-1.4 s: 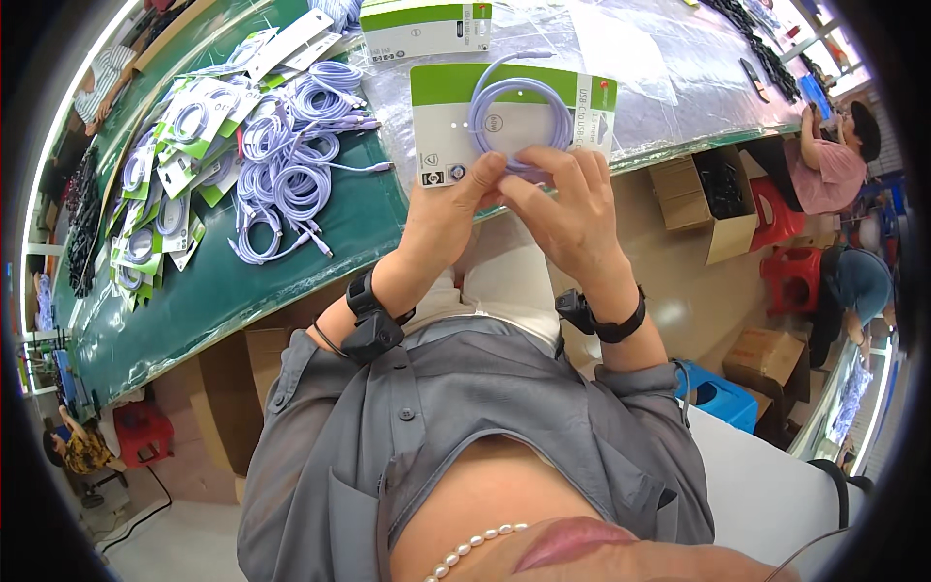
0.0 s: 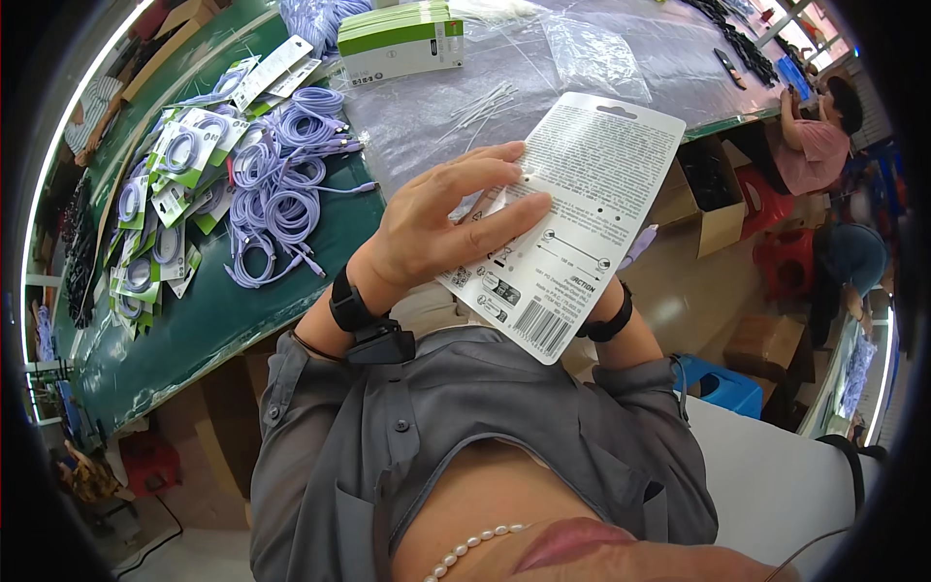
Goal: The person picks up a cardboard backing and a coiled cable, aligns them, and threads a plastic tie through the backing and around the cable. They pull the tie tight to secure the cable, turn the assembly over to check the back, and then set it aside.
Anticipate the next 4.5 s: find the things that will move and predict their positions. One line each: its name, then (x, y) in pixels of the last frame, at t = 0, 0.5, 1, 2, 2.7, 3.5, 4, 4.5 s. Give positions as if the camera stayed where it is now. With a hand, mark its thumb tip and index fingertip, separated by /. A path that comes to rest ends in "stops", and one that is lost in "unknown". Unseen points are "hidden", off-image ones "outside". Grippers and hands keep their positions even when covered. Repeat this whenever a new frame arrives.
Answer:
green and white cardboard backing: (561, 226) (561, 234) (564, 243) (488, 129) (479, 130) (539, 189) (509, 157) (496, 152)
coiled lavender USB cable: (637, 247) (639, 253) (641, 265) (501, 131) (509, 133) (580, 203) (510, 158) (494, 147)
white plastic tie: hidden hidden hidden (504, 181) (508, 174) (503, 195) (501, 204) (492, 183)
left hand: (511, 224)/(548, 205) (513, 231)/(545, 209) (517, 238)/(558, 219) (473, 164)/(463, 131) (483, 166)/(457, 134) (517, 213)/(521, 182) (482, 188)/(493, 168) (471, 180)/(487, 161)
right hand: (511, 236)/(514, 171) (512, 244)/(513, 184) (521, 259)/(517, 203) (523, 179)/(544, 155) (529, 182)/(535, 175) (521, 201)/(528, 183) (506, 191)/(516, 152) (538, 188)/(533, 155)

